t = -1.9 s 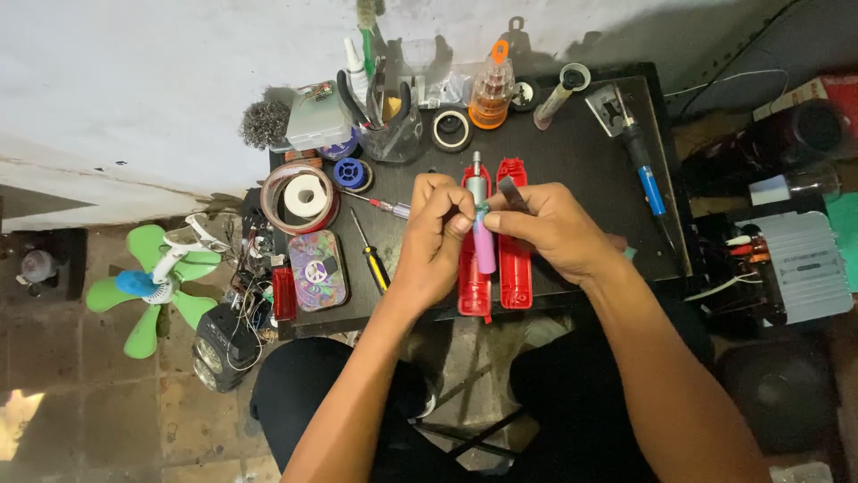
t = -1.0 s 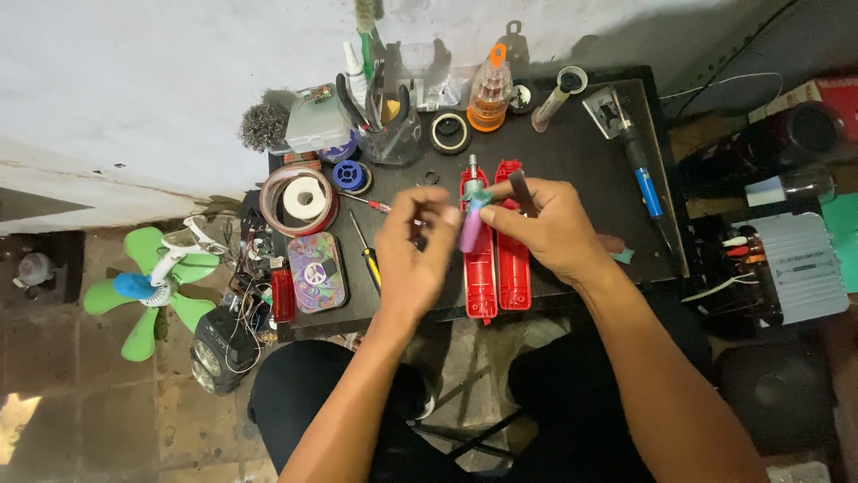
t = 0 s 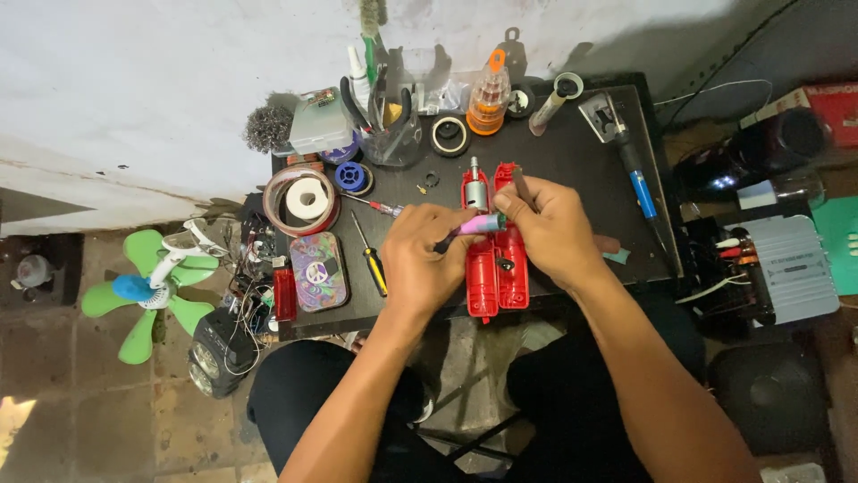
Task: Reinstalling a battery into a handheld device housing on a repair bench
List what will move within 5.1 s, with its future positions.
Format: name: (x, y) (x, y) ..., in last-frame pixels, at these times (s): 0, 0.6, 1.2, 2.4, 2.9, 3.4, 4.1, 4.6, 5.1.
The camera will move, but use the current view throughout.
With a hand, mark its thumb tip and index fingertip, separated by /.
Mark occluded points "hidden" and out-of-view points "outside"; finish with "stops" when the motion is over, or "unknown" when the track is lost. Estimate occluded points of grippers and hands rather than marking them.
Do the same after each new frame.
pink cylindrical battery: (481, 224) (458, 210) (460, 210) (466, 229) (469, 232) (466, 221) (456, 213) (462, 229) (463, 234)
flat metal cutter blade: (523, 189) (526, 189) hidden hidden (520, 223) (543, 199) hidden hidden (511, 234)
left hand: (478, 230)/(475, 212) (474, 216)/(457, 198) (473, 220)/(463, 203) (480, 245)/(466, 222) (486, 250)/(472, 224) (480, 236)/(470, 212) (457, 220)/(470, 209) (474, 237)/(470, 209) (483, 244)/(473, 214)
right hand: (501, 192)/(498, 211) (497, 199)/(496, 215) (481, 375)/(485, 371) (556, 203)/(533, 210) (514, 224)/(521, 216) (535, 206)/(534, 201) (463, 362)/(433, 369) (554, 226)/(508, 231) (506, 239)/(502, 235)

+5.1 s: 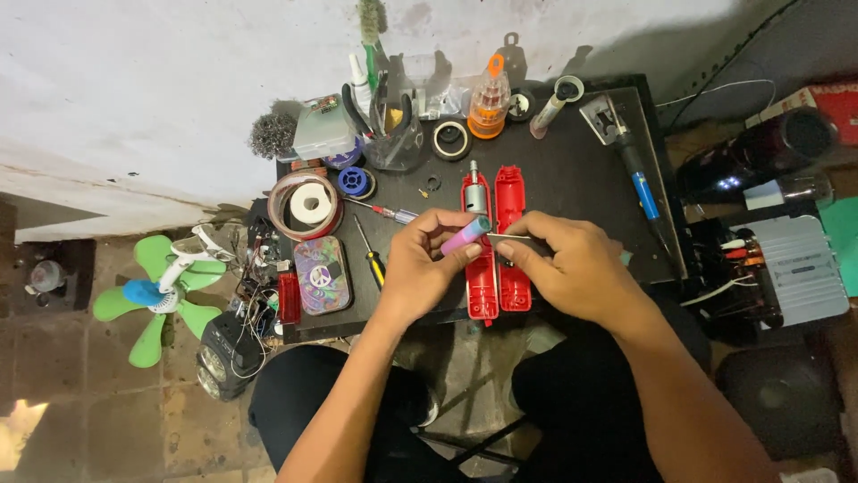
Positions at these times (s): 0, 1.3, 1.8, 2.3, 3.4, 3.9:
flat metal cutter blade: (511, 237) (520, 233) (516, 234) hidden (548, 214) (564, 205)
right hand: (506, 242)/(502, 238) (495, 240)/(494, 225) (504, 240)/(495, 228) (502, 228)/(491, 231) (490, 229)/(493, 218) (511, 204)/(511, 203)

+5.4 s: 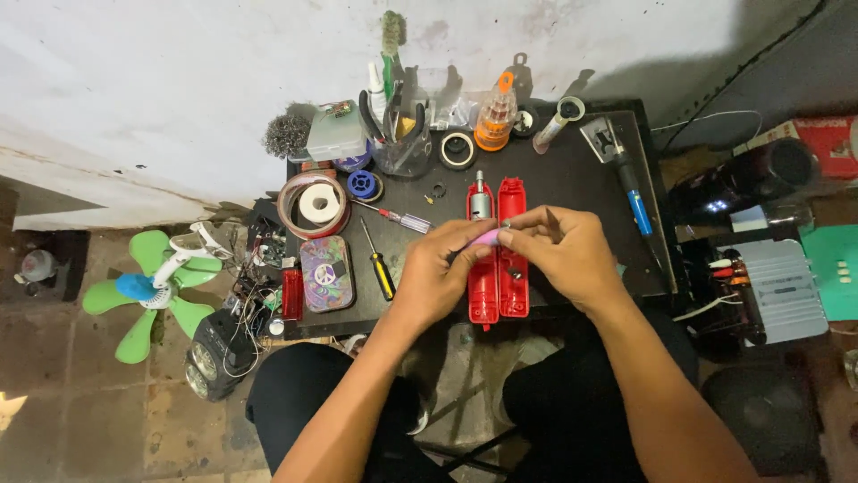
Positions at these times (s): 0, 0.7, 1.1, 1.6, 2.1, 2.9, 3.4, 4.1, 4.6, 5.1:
pink cylindrical battery: (485, 239) (493, 238) (483, 243) (484, 244) (487, 242) (488, 232) (479, 223) (482, 228) (473, 226) (459, 214)
flat metal cutter blade: (552, 224) (569, 217) (553, 228) (556, 228) (554, 222) (546, 215) (553, 207) (539, 218) (545, 215) (531, 227)
left hand: (491, 244)/(498, 221) (443, 292)/(457, 298) (435, 406)/(476, 409) (473, 392)/(489, 404) (486, 274)/(486, 238) (498, 244)/(495, 225) (480, 229)/(493, 222) (473, 224)/(494, 233) (460, 219)/(485, 237) (448, 210)/(472, 226)
right hand: (502, 237)/(505, 225) (516, 229)/(518, 222) (509, 244)/(511, 234) (510, 249)/(510, 235) (504, 240)/(506, 219) (509, 213)/(505, 212) (512, 210)/(506, 209) (493, 237)/(490, 203) (493, 225)/(493, 214) (479, 237)/(480, 229)

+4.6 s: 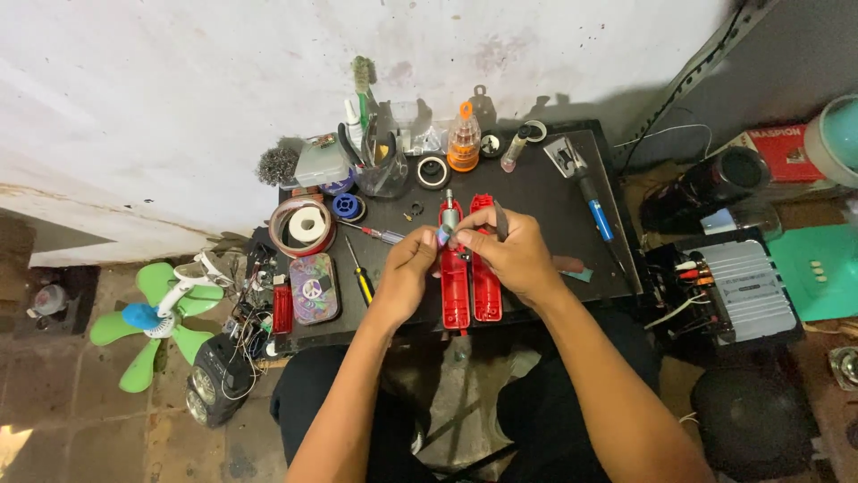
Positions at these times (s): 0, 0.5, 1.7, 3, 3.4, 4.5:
flat metal cutter blade: (501, 223) (489, 235) (451, 392) (441, 326) (440, 338) (437, 373)
left hand: (430, 232)/(456, 248) (419, 224)/(443, 239) (419, 240)/(441, 238) (437, 242)/(452, 237) stops
right hand: (455, 234)/(456, 225) (443, 245)/(445, 238) (442, 418)/(483, 393) (417, 345)/(431, 342) (430, 322)/(437, 342) (431, 411)/(450, 398)

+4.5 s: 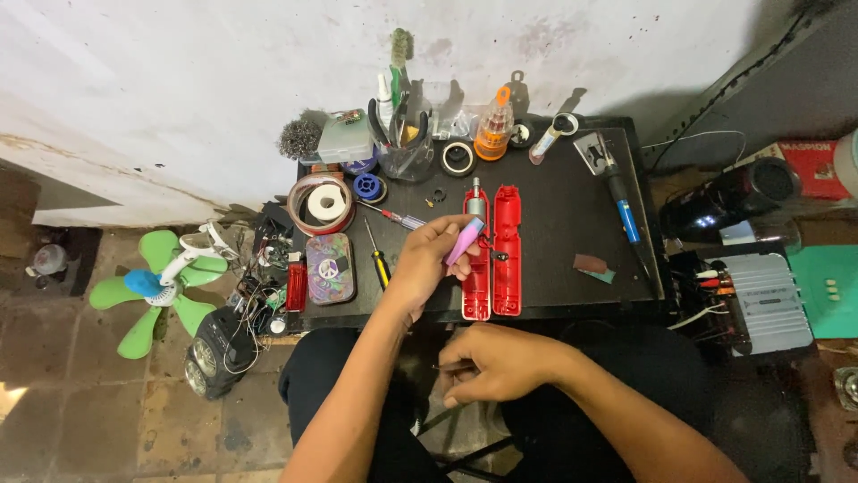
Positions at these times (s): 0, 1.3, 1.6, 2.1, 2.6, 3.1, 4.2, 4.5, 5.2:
flat metal cutter blade: (456, 366) (543, 272) (561, 266) (545, 346) hidden hidden hidden hidden hidden
right hand: (448, 404)/(468, 392) (533, 246)/(525, 319) (561, 219)/(516, 273) (499, 293)/(477, 348) (498, 323)/(467, 339) (476, 341)/(473, 339) (476, 328)/(469, 325) (491, 295)/(485, 308) (566, 186)/(545, 216)

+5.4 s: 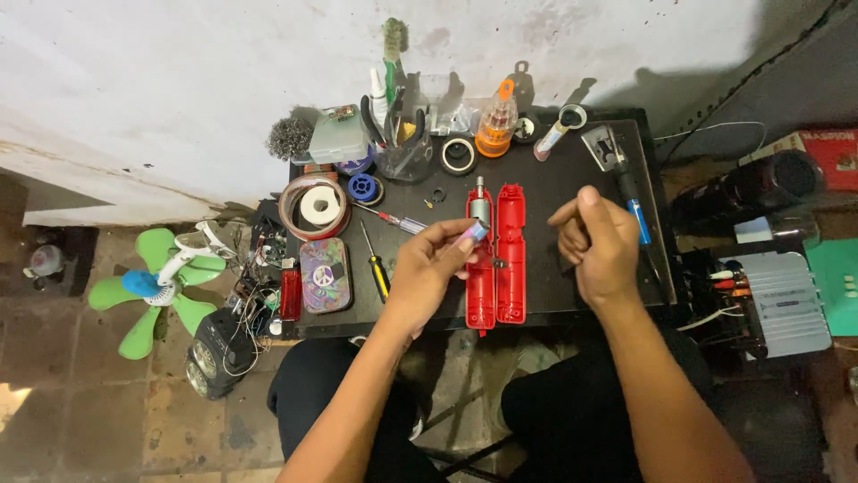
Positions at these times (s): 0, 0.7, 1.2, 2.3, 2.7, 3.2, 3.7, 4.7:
pink cylindrical battery: (471, 237) (464, 245) (463, 249) (486, 254) (484, 257) (482, 255) (475, 254) (486, 260)
left hand: (471, 243)/(474, 226) (480, 250)/(459, 205) (477, 255)/(475, 228) (472, 260)/(484, 224) (473, 259)/(485, 223) (483, 265)/(480, 228) (485, 262)/(476, 220) (486, 262)/(490, 229)
right hand: (586, 191)/(549, 219) (534, 213)/(505, 229) (541, 224)/(535, 238) (497, 250)/(496, 238) (509, 240)/(500, 242) (499, 251)/(498, 237) (497, 245)/(490, 235) (507, 250)/(505, 254)

